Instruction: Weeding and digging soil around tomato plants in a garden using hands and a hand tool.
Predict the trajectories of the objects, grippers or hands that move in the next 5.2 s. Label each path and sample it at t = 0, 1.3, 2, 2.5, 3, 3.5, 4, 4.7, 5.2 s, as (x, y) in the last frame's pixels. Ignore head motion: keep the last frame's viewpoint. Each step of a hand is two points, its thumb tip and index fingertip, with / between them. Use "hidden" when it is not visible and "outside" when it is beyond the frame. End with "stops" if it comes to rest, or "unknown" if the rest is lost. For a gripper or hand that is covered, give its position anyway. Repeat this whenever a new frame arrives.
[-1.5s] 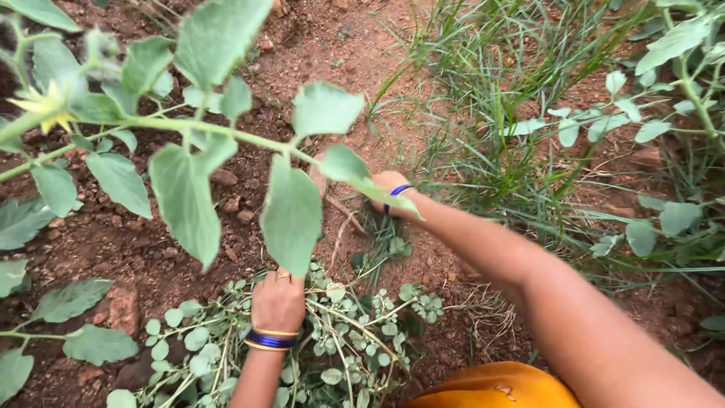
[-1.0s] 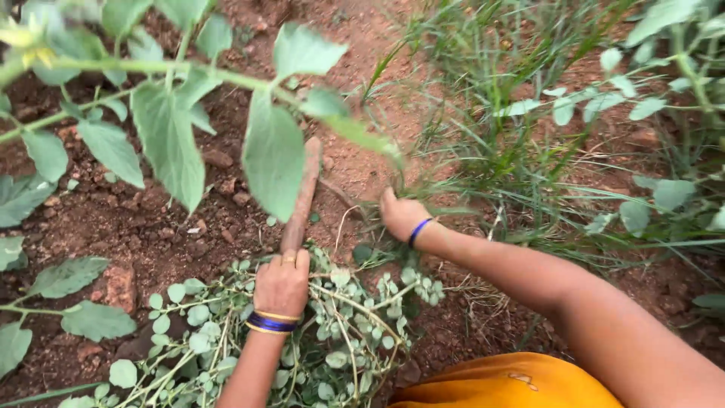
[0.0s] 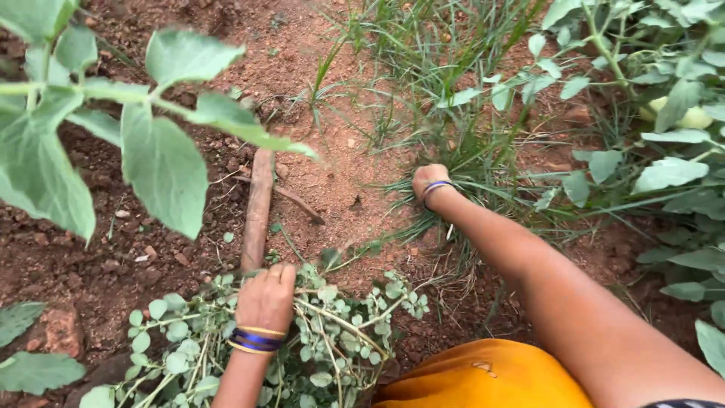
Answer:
bundle of round-leaved weeds: (272, 343) (294, 362) (285, 354) (293, 352) (313, 338) (297, 342) (328, 327) (322, 314) (334, 314)
large clump of grass: (442, 198) (496, 267) (514, 286) (480, 250) (473, 276) (467, 225) (432, 176) (412, 144) (376, 140)
left hand: (284, 282)/(286, 277) (341, 287)/(343, 285) (341, 291)/(342, 286) (339, 284)/(340, 282) (342, 282)/(344, 277) (329, 272)/(329, 268) (322, 267)/(322, 260) (325, 247)/(316, 240) (321, 255)/(320, 248)
right hand: (423, 186)/(426, 186) (468, 245)/(480, 243) (499, 246)/(503, 245) (459, 205)/(463, 198) (455, 249)/(465, 242) (458, 201)/(463, 197) (437, 156)/(440, 156) (424, 136)/(426, 134) (393, 129)/(388, 123)

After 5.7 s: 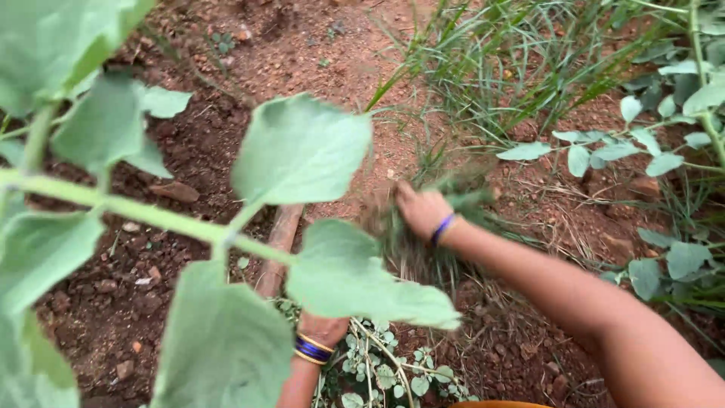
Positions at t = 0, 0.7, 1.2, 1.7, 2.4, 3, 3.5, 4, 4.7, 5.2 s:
bundle of round-leaved weeds: (351, 374) (362, 367) (364, 365) (363, 369) (326, 377) (343, 370) (357, 368) (302, 375) (312, 373) (304, 377)
large clump of grass: (425, 227) (432, 241) (426, 190) (372, 178) (372, 194) (479, 209) (507, 236) (453, 198) (466, 192) (481, 187)
left hand: (348, 300)/(350, 285) (343, 325)/(340, 309) (355, 321)/(335, 296) (343, 329)/(345, 312) (332, 331)/(336, 318) (331, 329)/(334, 314) (355, 345)/(353, 333) (348, 351)/(347, 337) (351, 349)/(350, 337) (340, 351)/(340, 336)
right hand: (411, 208)/(406, 198) (422, 225)/(427, 223) (410, 166)/(413, 170) (347, 167)/(348, 161) (356, 167)/(361, 167) (486, 169)/(490, 168) (507, 214)/(513, 215) (446, 163)/(446, 153) (461, 164)/(469, 163) (493, 153)/(500, 152)

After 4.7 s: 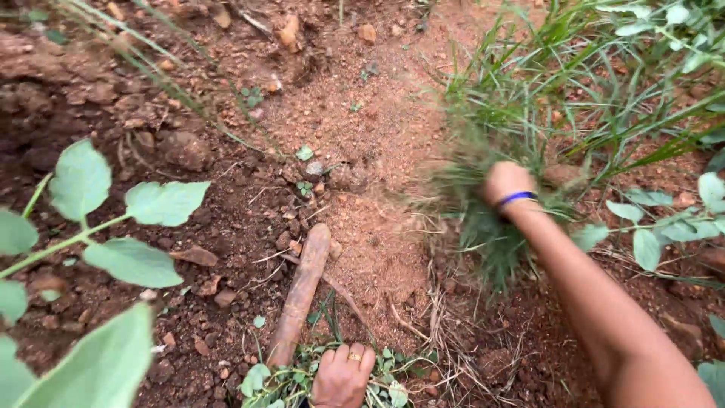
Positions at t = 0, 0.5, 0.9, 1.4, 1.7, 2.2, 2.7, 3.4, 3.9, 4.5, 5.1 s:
bundle of round-leaved weeds: (323, 385) (315, 389) (318, 394) (322, 377) outside outside outside outside outside outside outside
large clump of grass: (493, 210) (507, 204) (524, 219) (448, 289) (533, 352) outside outside outside (453, 360) (480, 389) (465, 372)
left hand: (364, 364)/(364, 352) (353, 365)/(354, 350) (357, 363)/(358, 349) (367, 356)/(369, 345) (366, 364)/(369, 360) (364, 363)/(366, 360) (386, 396)/(388, 391) (418, 393)/(422, 391) outside/(490, 388) (440, 379)/(472, 363) (421, 370)/(449, 350)
right hand: (492, 180)/(499, 179) (524, 170)/(531, 170) (543, 198)/(551, 201) (451, 268)/(456, 250) (560, 337)/(570, 340) outside (576, 400)/(578, 400) outside (461, 394)/(448, 393) outside (576, 398)/outside

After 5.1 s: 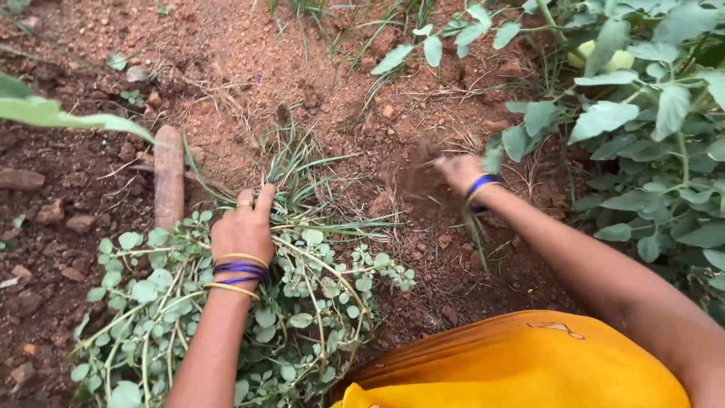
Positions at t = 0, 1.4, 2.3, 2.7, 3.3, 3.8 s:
bundle of round-leaved weeds: (238, 312) (232, 295) (230, 314) (221, 343) (232, 401) (181, 403)
large clump of grass: (297, 193) (320, 205) (298, 214) (295, 234) (248, 280) (218, 278)
thin wisp of grass blades: (467, 210) (519, 197) (580, 203) (555, 196) (324, 176) (295, 219)
left hand: (258, 216)/(268, 185) (277, 234)/(299, 209) (251, 258)/(275, 223) (253, 274)/(272, 238) (218, 313)/(227, 282) (212, 339)/(215, 274)
right hand: (437, 159)/(446, 178) (526, 161)/(528, 163) (583, 176)/(592, 173) (576, 162)/(581, 165) (311, 199)/(314, 197) (307, 266)/(290, 253)

